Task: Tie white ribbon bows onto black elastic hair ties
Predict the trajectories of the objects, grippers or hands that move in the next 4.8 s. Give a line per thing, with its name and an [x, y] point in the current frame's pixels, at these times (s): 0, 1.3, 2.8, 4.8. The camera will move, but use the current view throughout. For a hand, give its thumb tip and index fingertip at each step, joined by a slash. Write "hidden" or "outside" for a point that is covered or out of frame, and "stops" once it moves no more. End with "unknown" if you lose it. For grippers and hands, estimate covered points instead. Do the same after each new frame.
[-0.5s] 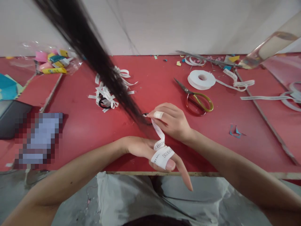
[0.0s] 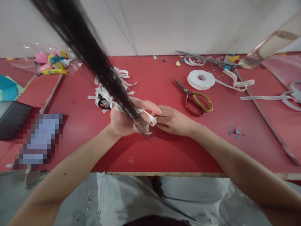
white printed ribbon: [150, 119] [152, 129] [138, 106] [147, 111]
left hand: [133, 91]/[153, 115] [166, 140]/[178, 155] [135, 90]/[163, 93] unknown
right hand: [154, 125]/[150, 126] [172, 92]/[166, 99] [182, 105]/[172, 113] [153, 125]/[144, 128]

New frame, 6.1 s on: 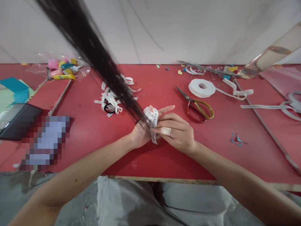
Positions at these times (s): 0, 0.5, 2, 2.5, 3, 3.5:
black elastic hair tie: hidden [140, 123] [140, 122] [139, 118] [139, 115] [141, 120]
left hand: [156, 104]/[175, 108] [159, 104]/[174, 107] [161, 103]/[176, 111] [160, 101]/[173, 107] [162, 104]/[170, 103] [167, 116]/[175, 112]
right hand: [157, 130]/[150, 132] [157, 127]/[153, 125] [159, 129]/[158, 122] [162, 128]/[162, 130] [163, 144]/[163, 150] [172, 138]/[170, 140]

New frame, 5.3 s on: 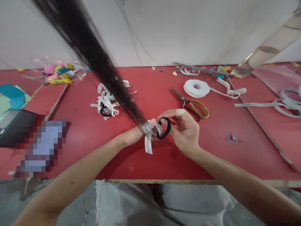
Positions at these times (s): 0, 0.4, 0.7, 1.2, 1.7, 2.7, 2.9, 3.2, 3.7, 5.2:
white printed ribbon: [149, 131] [150, 129] [145, 125] [144, 123] [144, 123] [141, 119] [141, 120] [142, 119] [145, 117] [140, 113]
black elastic hair tie: [163, 128] [160, 125] [160, 129] [157, 128] [153, 125] [148, 112] [148, 114] [147, 111] [151, 116] [148, 108]
left hand: [157, 119]/[160, 132] [155, 111]/[162, 128] [150, 105]/[169, 122] [146, 101]/[156, 119] [144, 100]/[156, 119] [145, 108]/[155, 102] [152, 119]/[151, 97] [151, 112]/[151, 101] [157, 116]/[161, 110] [146, 100]/[154, 102]
right hand: [163, 121]/[166, 117] [161, 121]/[157, 114] [162, 124]/[161, 112] [156, 134]/[149, 129] [150, 140]/[147, 146] [150, 162]/[146, 166] [151, 162]/[147, 166] [153, 156]/[152, 158] [151, 132]/[151, 135] [150, 127]/[150, 126]

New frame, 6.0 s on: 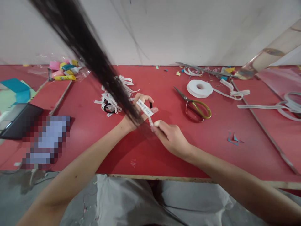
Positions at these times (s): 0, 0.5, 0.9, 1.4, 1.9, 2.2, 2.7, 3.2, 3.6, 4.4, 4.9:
white printed ribbon: [146, 111] [143, 108] [145, 112] [144, 110] [146, 112] [147, 114] [151, 120] [151, 120] [153, 122] [154, 129] [154, 129]
black elastic hair tie: [150, 105] [147, 105] [145, 103] [144, 101] [148, 102] [151, 108] [155, 113] [157, 116] [158, 116] hidden hidden
left hand: [159, 108]/[153, 105] [147, 96]/[150, 106] [154, 103]/[147, 102] [151, 102]/[145, 102] [152, 105]/[150, 104] [157, 113]/[153, 106] [158, 119]/[157, 111] [152, 123]/[161, 117] [161, 125]/[165, 118] [166, 138]/[174, 121] [166, 137]/[168, 128]
right hand: [152, 128]/[157, 135] [155, 125]/[159, 133] [152, 131]/[156, 137] [154, 130]/[160, 137] [150, 134]/[154, 139] [147, 137]/[149, 140] [156, 125]/[157, 125] [154, 125]/[154, 127] [155, 122]/[156, 127] [157, 128]/[158, 128] [157, 127]/[159, 129]

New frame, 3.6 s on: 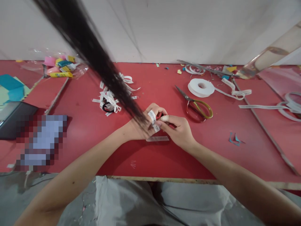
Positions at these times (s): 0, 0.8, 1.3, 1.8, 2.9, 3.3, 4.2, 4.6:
white printed ribbon: [153, 122] [155, 129] [155, 129] [155, 125] [150, 114] [148, 112] [153, 117] [155, 119]
black elastic hair tie: [159, 116] hidden hidden hidden [153, 107] [151, 109] [161, 113] [164, 113]
left hand: [162, 125]/[166, 118] [167, 138]/[175, 121] [167, 138]/[169, 128] [164, 131]/[172, 113] [162, 110]/[160, 100] [157, 105]/[159, 102] [166, 113]/[165, 102] [167, 111]/[167, 102]
right hand: [156, 122]/[157, 127] [158, 128]/[158, 129] [158, 127]/[160, 129] [160, 124]/[160, 123] [150, 134]/[154, 139] [150, 134]/[155, 139] [160, 126]/[163, 122] [162, 124]/[159, 118]

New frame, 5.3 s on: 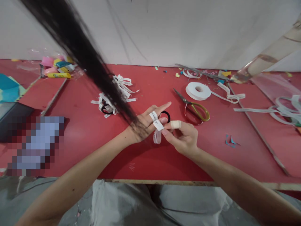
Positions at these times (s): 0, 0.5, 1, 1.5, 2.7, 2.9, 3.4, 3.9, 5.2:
white printed ribbon: [157, 122] [153, 119] [153, 116] [151, 117] [154, 123] [153, 122] [153, 123] [154, 123] [156, 131]
black elastic hair tie: [165, 117] [160, 112] [160, 112] [155, 110] [161, 116] [161, 116] [161, 118] [164, 120] [164, 125]
left hand: [167, 117]/[171, 106] [162, 113]/[162, 104] [162, 110]/[163, 107] [162, 116]/[161, 105] [167, 126]/[168, 110] [167, 125]/[167, 108] [165, 127]/[168, 114] [168, 125]/[173, 117] [171, 140]/[180, 117]
right hand: [163, 129]/[164, 132] [161, 126]/[162, 128] [154, 126]/[153, 129] [155, 130]/[150, 127] [154, 130]/[157, 133] [156, 130]/[157, 134] [156, 131]/[157, 135] [158, 131]/[161, 136] [159, 130]/[157, 130]

